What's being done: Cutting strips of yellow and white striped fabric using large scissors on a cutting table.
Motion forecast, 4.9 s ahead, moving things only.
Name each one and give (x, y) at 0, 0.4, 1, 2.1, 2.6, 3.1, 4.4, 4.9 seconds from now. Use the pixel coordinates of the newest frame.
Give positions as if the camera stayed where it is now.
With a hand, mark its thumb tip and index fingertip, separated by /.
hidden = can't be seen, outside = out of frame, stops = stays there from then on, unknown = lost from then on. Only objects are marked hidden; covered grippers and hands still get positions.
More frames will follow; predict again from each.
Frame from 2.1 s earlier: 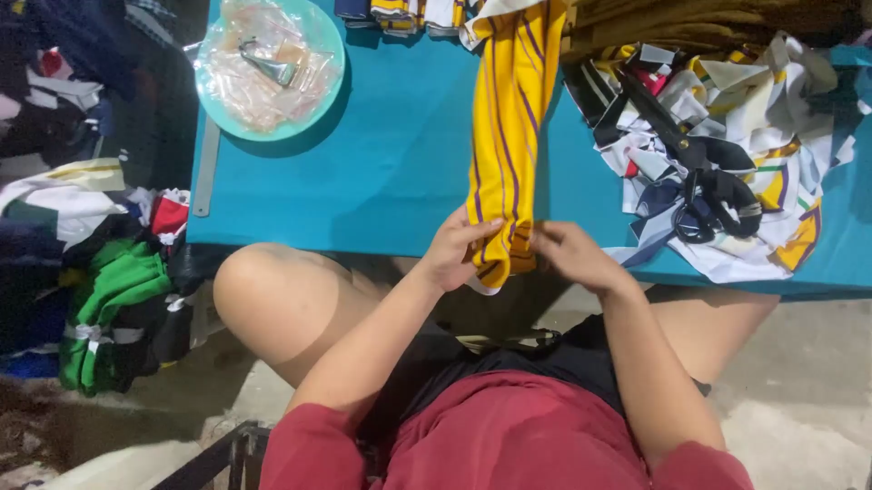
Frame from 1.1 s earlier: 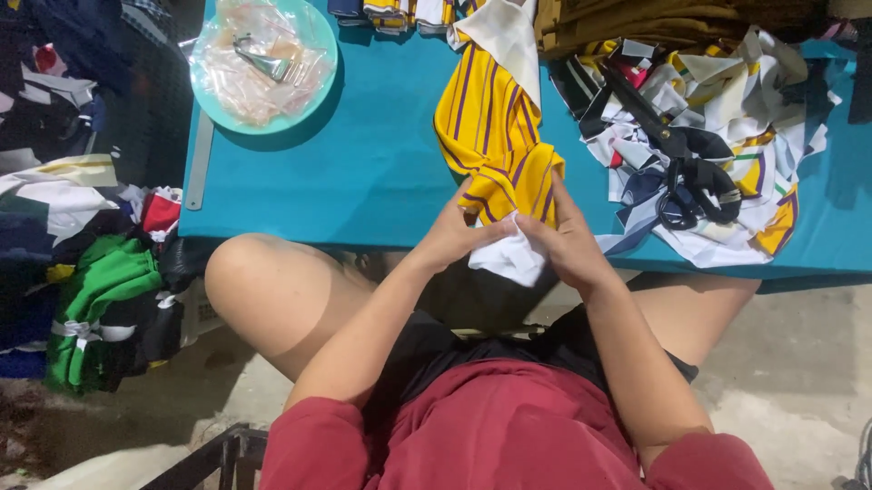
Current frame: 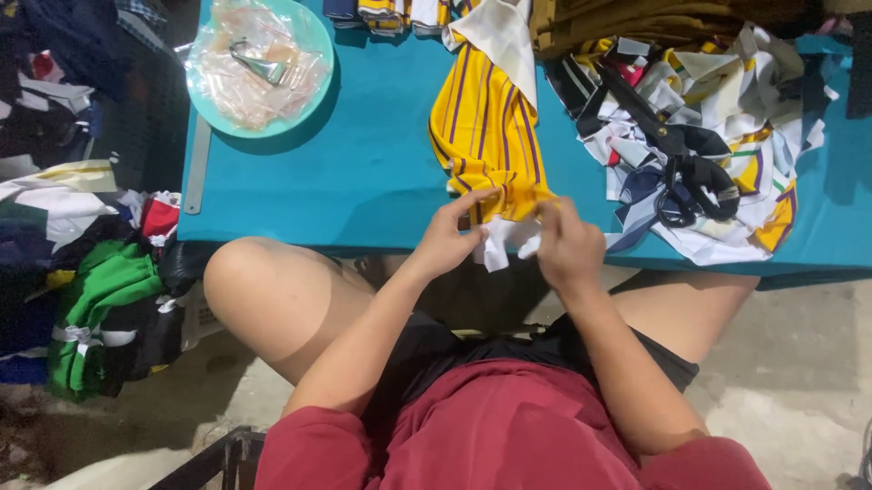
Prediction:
yellow striped fabric with white ends: (493, 139) (497, 151) (507, 143) (512, 136) (515, 146) (515, 148) (530, 145) (530, 145)
large black scissors: (668, 136) (668, 136) (668, 136) (668, 136) (664, 138) (661, 140) (500, 191) (481, 196)
left hand: (487, 232)/(496, 186) (460, 191)/(476, 173) (466, 206)/(493, 194) (465, 184)/(493, 170) (489, 213)/(501, 208) (492, 212)/(503, 204) (437, 122)/(463, 136) (420, 131)/(441, 143)
right hand: (539, 207)/(538, 214) (564, 200)/(565, 187) (591, 166)/(589, 138) (595, 155)/(602, 112) (657, 171)/(676, 141) (642, 159)/(675, 144) (568, 244)/(558, 232) (622, 241)/(619, 239)

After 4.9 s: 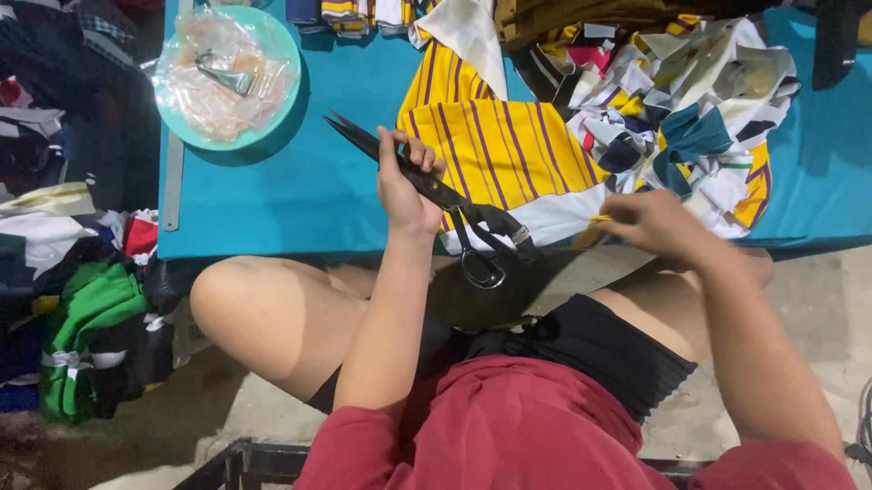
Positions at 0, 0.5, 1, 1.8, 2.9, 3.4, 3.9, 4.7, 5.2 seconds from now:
yellow striped fabric with white ends: (490, 140) (490, 140) (490, 140) (497, 140) (478, 97) (493, 112) (493, 116) (487, 119) (484, 125)
large black scissors: (439, 193) (453, 204) (480, 210) (597, 159) (564, 131) (707, 95) (589, 170) (545, 161) (545, 159)
bunch of fabric scraps: (698, 139) (711, 110) (688, 114) stops
left hand: (386, 130)/(408, 141) (408, 137)/(429, 151) (455, 128)/(466, 156) (485, 153)/(474, 114) (429, 154)/(424, 146) (465, 187)/(425, 156) (447, 174)/(453, 173) (466, 192)/(477, 174) (476, 196)/(483, 174)
right hand: (601, 227)/(598, 225) (743, 76)/(790, 23) (525, 273)/(516, 234) (562, 220)/(593, 176) (558, 195)/(580, 155) (648, 143)/(707, 114) (556, 210)/(584, 174) (534, 217)/(561, 184) (533, 216)/(561, 183)

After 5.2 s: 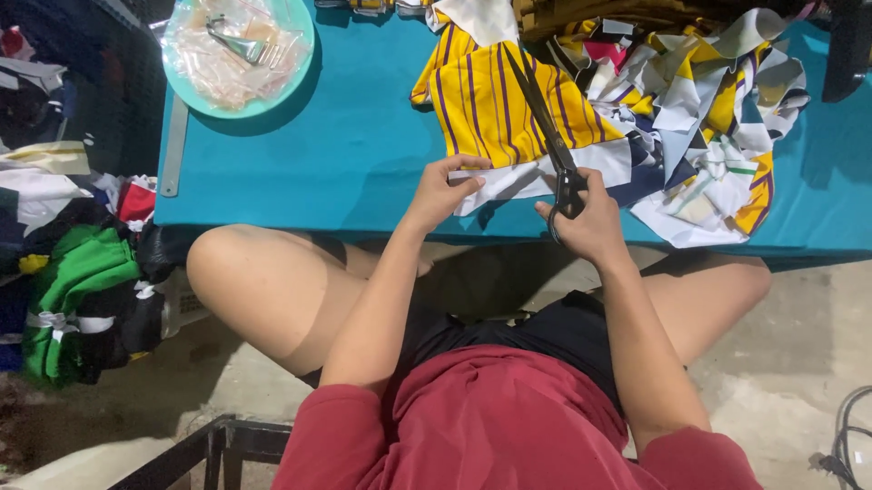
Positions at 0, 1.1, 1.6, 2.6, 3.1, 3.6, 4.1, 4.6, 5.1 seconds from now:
yellow striped fabric with white ends: (499, 109) (501, 93) (502, 91) (499, 93) (500, 95) (499, 95) (496, 94) (498, 100) (495, 102)
large black scissors: (556, 150) (530, 277) (505, 252) (499, 238) (495, 233) (494, 233) (492, 238) (494, 227) (496, 228)
left hand: (484, 181)/(493, 160) (467, 144)/(476, 106) (464, 137)/(475, 107) (485, 165)/(481, 102) (489, 183)/(481, 104) (482, 182)/(475, 102) (475, 154)/(481, 113) (488, 171)/(482, 112) (491, 175)/(483, 112)
right hand: (539, 206)/(569, 176) (548, 343)/(520, 293) (529, 309)/(495, 278) (522, 305)/(489, 271) (503, 301)/(485, 262) (490, 300)/(485, 264) (485, 304)/(483, 269) (494, 299)/(485, 258) (491, 293)/(486, 258)

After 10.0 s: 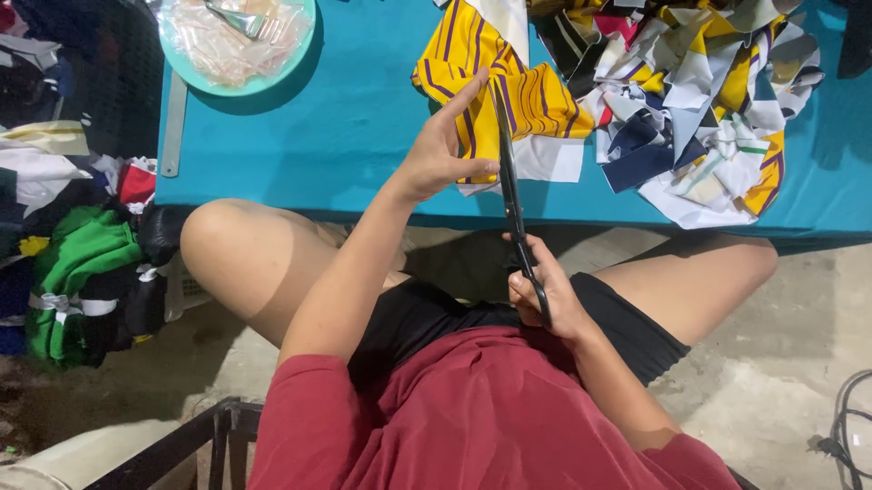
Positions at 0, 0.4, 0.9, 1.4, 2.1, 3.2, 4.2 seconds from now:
large black scissors: (514, 210) (515, 210) (571, 223) (626, 129) (616, 82) (579, 100) (568, 108)
left hand: (504, 159)/(491, 81) (504, 163)/(492, 80) (449, 131)/(470, 99) (460, 142)/(491, 106) (444, 128)/(462, 95) (481, 161)/(499, 101) (483, 158)/(500, 152)
right hand: (510, 277)/(503, 239) (508, 278)/(502, 237) (564, 285)/(573, 234) (574, 186)/(619, 147) (610, 149)/(629, 102) (561, 156)/(592, 122) (562, 162)/(586, 125)

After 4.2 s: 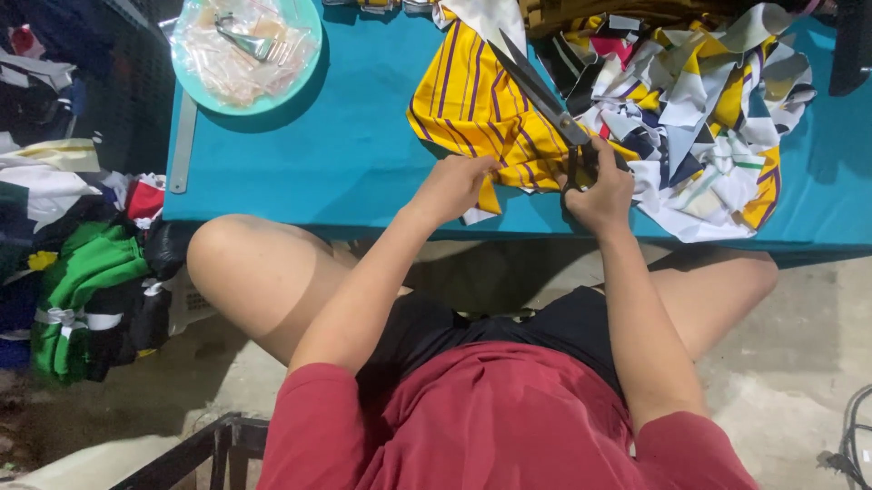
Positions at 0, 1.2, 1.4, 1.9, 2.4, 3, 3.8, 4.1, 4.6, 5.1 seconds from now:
large black scissors: (567, 125) (587, 130) (601, 162) (555, 223) (526, 241) (522, 244) (514, 231) (509, 222) stops
left hand: (485, 175)/(501, 168) (481, 154)/(497, 126) (461, 138)/(481, 113) (463, 136)/(481, 111) (484, 142)/(478, 95) (472, 127)/(480, 107) (488, 154)/(480, 99) (494, 163)/(488, 101) (497, 168)/(484, 92) (497, 171)/(485, 94)
right hand: (562, 177)/(584, 142) (558, 183)/(590, 147) (552, 223)/(580, 180) (571, 294)/(551, 249) (556, 311)/(523, 275) (552, 312)/(518, 276) (538, 298)/(506, 261) (520, 290)/(499, 248) (517, 291)/(502, 248) (510, 291)/(502, 249)

